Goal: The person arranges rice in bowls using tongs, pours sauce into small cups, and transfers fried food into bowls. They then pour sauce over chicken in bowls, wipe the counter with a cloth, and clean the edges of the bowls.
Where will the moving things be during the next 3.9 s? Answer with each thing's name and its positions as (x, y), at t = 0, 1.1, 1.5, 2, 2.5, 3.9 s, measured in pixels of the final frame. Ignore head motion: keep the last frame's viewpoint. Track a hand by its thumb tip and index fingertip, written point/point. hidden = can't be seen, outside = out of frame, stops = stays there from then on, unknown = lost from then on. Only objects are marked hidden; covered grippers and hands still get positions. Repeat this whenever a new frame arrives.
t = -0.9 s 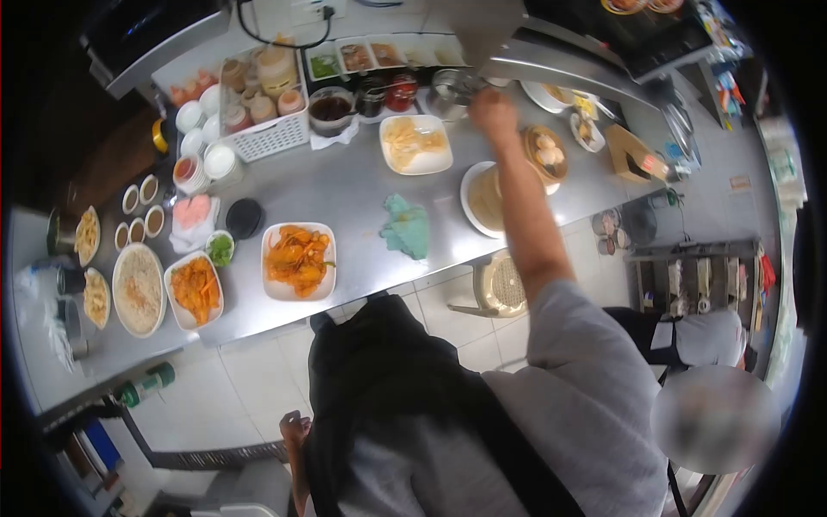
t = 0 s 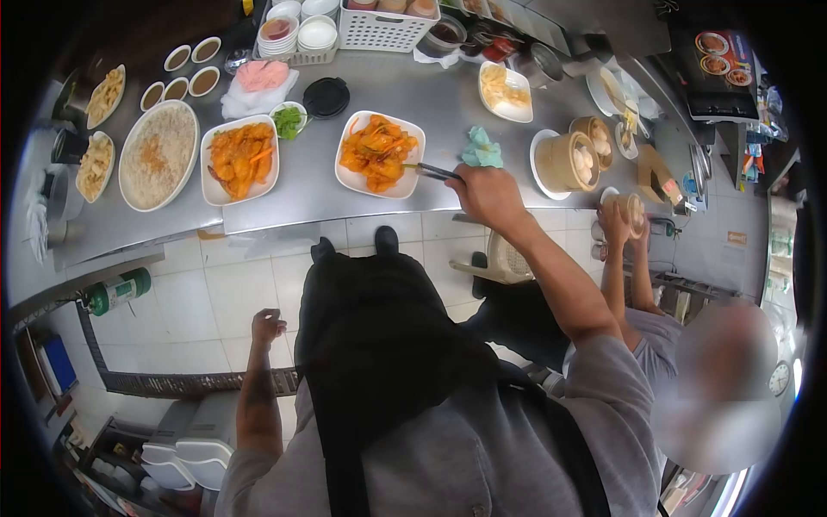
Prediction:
metal tongs: (435, 172) (549, 65) hidden hidden hidden hidden
green cleaning cloth: (481, 149) (481, 149) (477, 156) (450, 149) (424, 158) (417, 170)
green scallion garnish strip: (408, 165) (380, 154) stops
left hand: (278, 310)/(279, 312) (293, 325)/(292, 325) (317, 255)/(324, 257) (342, 176)/(343, 177) (347, 176)/(351, 169) (346, 173)/(354, 170)
right hand: (451, 183)/(464, 183) (555, 64)/(561, 70) (479, 154)/(490, 130) (456, 153)/(447, 140) (425, 168)/(418, 157) (429, 178)/(417, 179)

